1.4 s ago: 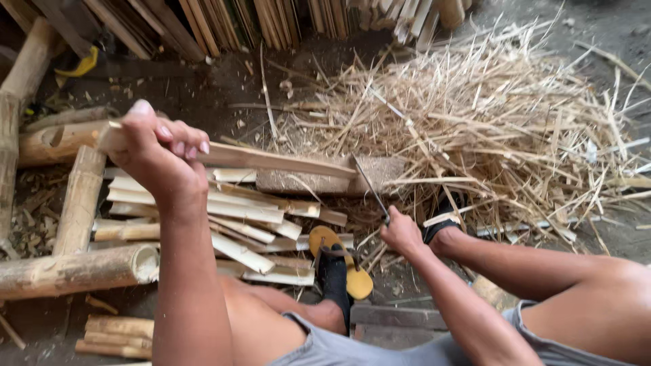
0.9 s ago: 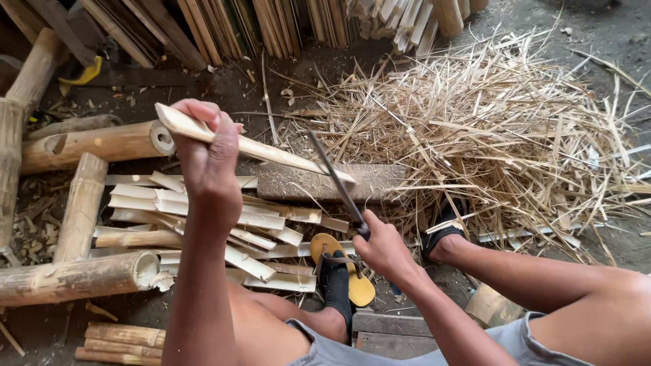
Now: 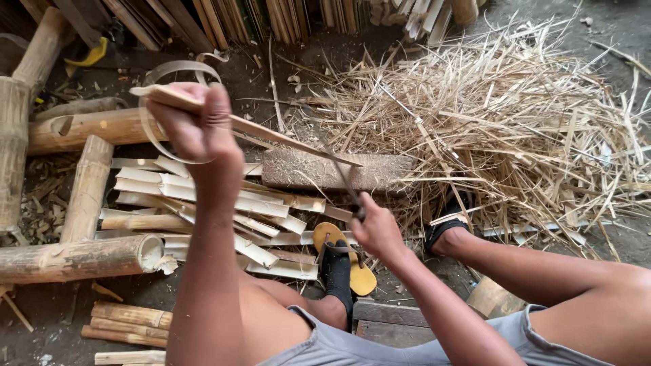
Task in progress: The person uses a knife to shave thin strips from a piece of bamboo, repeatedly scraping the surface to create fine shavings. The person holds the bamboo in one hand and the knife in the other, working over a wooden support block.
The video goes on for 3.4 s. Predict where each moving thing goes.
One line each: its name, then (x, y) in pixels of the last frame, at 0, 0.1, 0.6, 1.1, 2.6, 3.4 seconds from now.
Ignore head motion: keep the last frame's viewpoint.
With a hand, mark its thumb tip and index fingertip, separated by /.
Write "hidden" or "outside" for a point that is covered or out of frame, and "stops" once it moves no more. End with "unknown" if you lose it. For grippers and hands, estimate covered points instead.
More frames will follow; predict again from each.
long dark-bladed knife: (343, 175) (374, 187) (339, 174) (377, 181) (199, 234) (169, 230)
long flat bamboo slat: (250, 128) (245, 131) (252, 132) (243, 113) (120, 239) (131, 316)
pale split bamboo piece: (244, 247) (244, 247) (244, 247) (244, 247) (244, 247) (130, 243)
left hand: (213, 90)/(199, 100) (201, 92)/(189, 103) (202, 91)/(149, 91) (207, 71)/(177, 69) (140, 244)/(131, 250) (196, 238)/(203, 248)
right hand: (363, 222)/(365, 212) (379, 222)/(383, 211) (356, 219)/(359, 207) (383, 216)/(389, 208) (238, 256)/(239, 239) (204, 255)/(212, 244)

